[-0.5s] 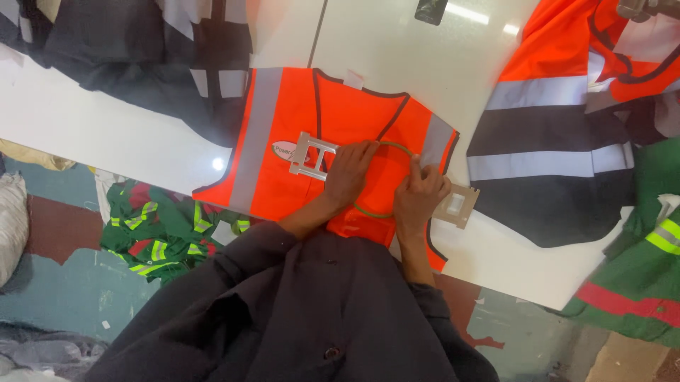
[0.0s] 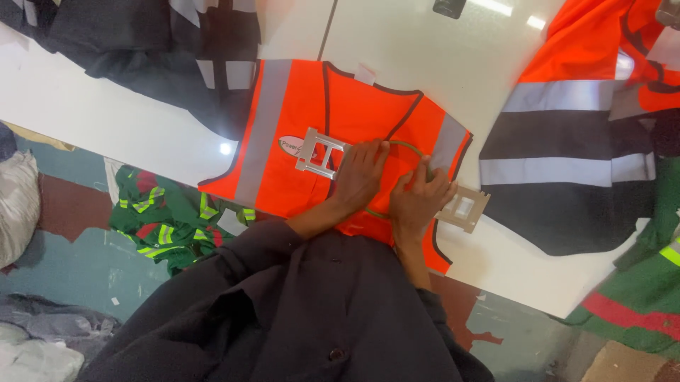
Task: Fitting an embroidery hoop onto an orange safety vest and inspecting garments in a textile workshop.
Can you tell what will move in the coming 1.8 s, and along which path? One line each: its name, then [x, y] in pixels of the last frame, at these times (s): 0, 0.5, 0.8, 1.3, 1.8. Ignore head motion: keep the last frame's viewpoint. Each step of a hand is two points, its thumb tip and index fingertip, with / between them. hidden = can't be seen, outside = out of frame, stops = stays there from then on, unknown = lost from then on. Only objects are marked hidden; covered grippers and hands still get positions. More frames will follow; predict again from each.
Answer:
left hand: [378, 167]/[383, 140] [383, 169]/[384, 138] [384, 166]/[384, 135] [382, 166]/[383, 137] [377, 153]/[384, 141]
right hand: [410, 174]/[428, 156] [411, 170]/[428, 154] [411, 168]/[428, 152] [404, 170]/[424, 153] [434, 172]/[439, 160]

